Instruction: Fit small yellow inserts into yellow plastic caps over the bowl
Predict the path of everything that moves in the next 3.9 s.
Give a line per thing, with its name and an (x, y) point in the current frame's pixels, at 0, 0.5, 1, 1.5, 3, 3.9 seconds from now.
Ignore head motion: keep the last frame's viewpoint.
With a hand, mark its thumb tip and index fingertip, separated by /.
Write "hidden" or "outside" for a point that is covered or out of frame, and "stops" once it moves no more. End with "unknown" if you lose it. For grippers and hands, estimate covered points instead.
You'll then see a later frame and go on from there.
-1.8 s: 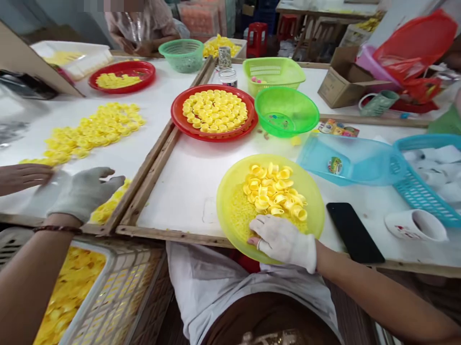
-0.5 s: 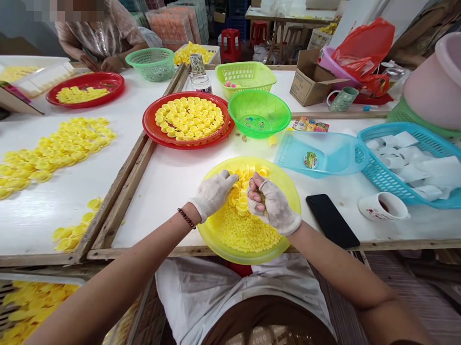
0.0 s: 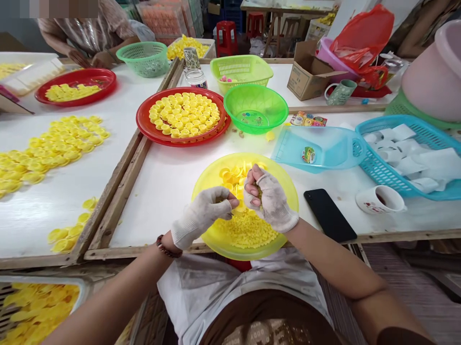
yellow plastic cap: (238, 205) (243, 209) (246, 211) (222, 204) hidden hidden
left hand: (239, 202)/(234, 203) (242, 206)/(237, 209) (247, 210)/(242, 214) (222, 201)/(219, 205) (73, 205)/(63, 215) (227, 198)/(227, 190)
right hand: (254, 164)/(252, 182) (263, 165)/(257, 184) (262, 168)/(254, 186) (244, 205)/(249, 216) (236, 238)/(231, 232) (254, 173)/(255, 186)

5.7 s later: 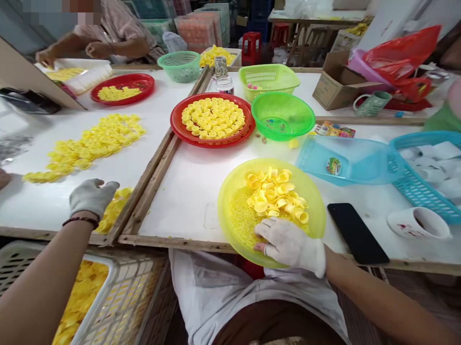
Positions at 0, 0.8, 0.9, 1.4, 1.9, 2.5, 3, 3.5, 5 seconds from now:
yellow plastic cap: hidden (256, 191) (262, 203) (270, 214) (259, 215) (173, 173) hidden hidden hidden
right hand: (257, 245)/(262, 243) (291, 177)/(287, 195) (291, 172)/(286, 191) (297, 171)/(289, 191) (266, 217)/(271, 217) (269, 236)/(263, 236) (264, 235)/(261, 234) (255, 243)/(268, 243) (267, 216)/(269, 223)

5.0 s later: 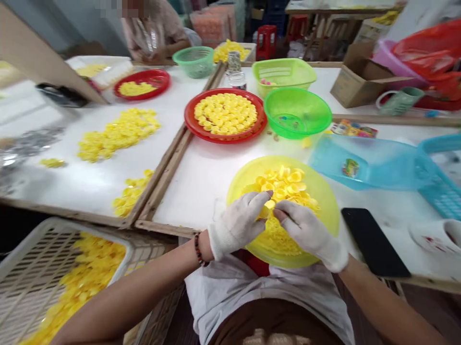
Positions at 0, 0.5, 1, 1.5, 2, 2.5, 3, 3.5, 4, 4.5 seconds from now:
yellow plastic cap: (268, 207) (129, 163) hidden hidden hidden hidden hidden hidden hidden hidden
yellow plastic cap: hidden hidden hidden hidden (280, 210) (271, 208) (267, 211) (253, 205) (271, 220) (272, 220)
left hand: (257, 215)/(269, 192) (134, 158)/(126, 162) (153, 153)/(149, 162) (266, 191)/(268, 185) (280, 215)/(278, 208) (271, 213)/(271, 204) (265, 217)/(265, 207) (254, 213)/(254, 202) (270, 226)/(272, 213) (271, 224)/(273, 214)
right hand: (274, 214)/(276, 220) (273, 224)/(272, 228) (261, 240)/(267, 238) (292, 183)/(290, 197) (308, 164)/(298, 185) (290, 195)/(296, 211) (285, 215)/(283, 221) (275, 227)/(280, 229) (282, 219)/(276, 224) (283, 219)/(282, 224)

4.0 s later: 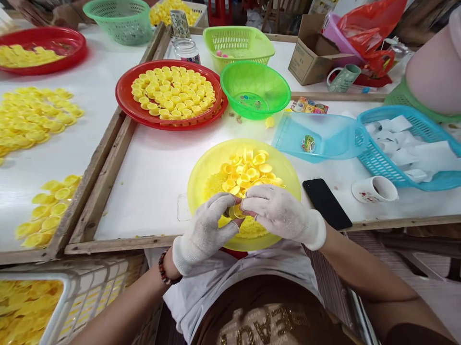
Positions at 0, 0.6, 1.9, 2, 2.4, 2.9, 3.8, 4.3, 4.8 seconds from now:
right hand: (247, 208)/(243, 214) (249, 208)/(248, 214) (246, 210)/(250, 213) (247, 207)/(250, 208) (250, 207)/(251, 209) (250, 208)/(251, 211) (227, 212)/(238, 217) (253, 160)/(251, 175) (266, 169)/(264, 183)

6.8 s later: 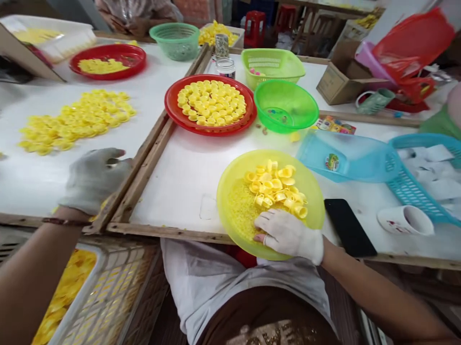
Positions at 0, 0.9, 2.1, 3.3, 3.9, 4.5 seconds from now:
yellow plastic cap: hidden hidden hidden hidden (256, 191) (281, 208)
right hand: (257, 233)/(262, 233) (295, 175)/(291, 188) (280, 201)/(282, 214) (257, 228)/(262, 228) (294, 176)/(291, 192) (307, 171)/(299, 186)

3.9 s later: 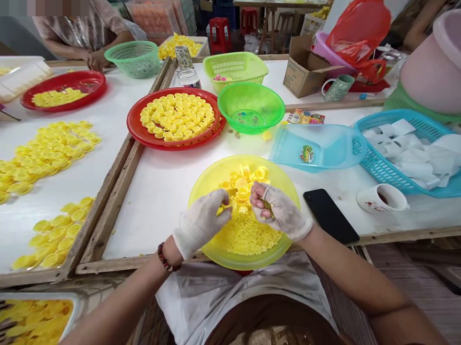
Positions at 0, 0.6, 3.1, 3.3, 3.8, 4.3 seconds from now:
yellow plastic cap: (228, 202) (253, 216) hidden hidden hidden hidden
yellow plastic cap: hidden hidden hidden hidden (243, 213) (248, 220)
left hand: (229, 208)/(229, 205) (248, 222)/(246, 205) (124, 160)/(126, 166) (212, 185)/(213, 185) (241, 218)/(238, 210) (248, 227)/(245, 218)
right hand: (255, 182)/(258, 198) (263, 177)/(261, 192) (233, 248)/(241, 241) (231, 240)/(242, 242) (260, 177)/(259, 194) (263, 172)/(259, 191)

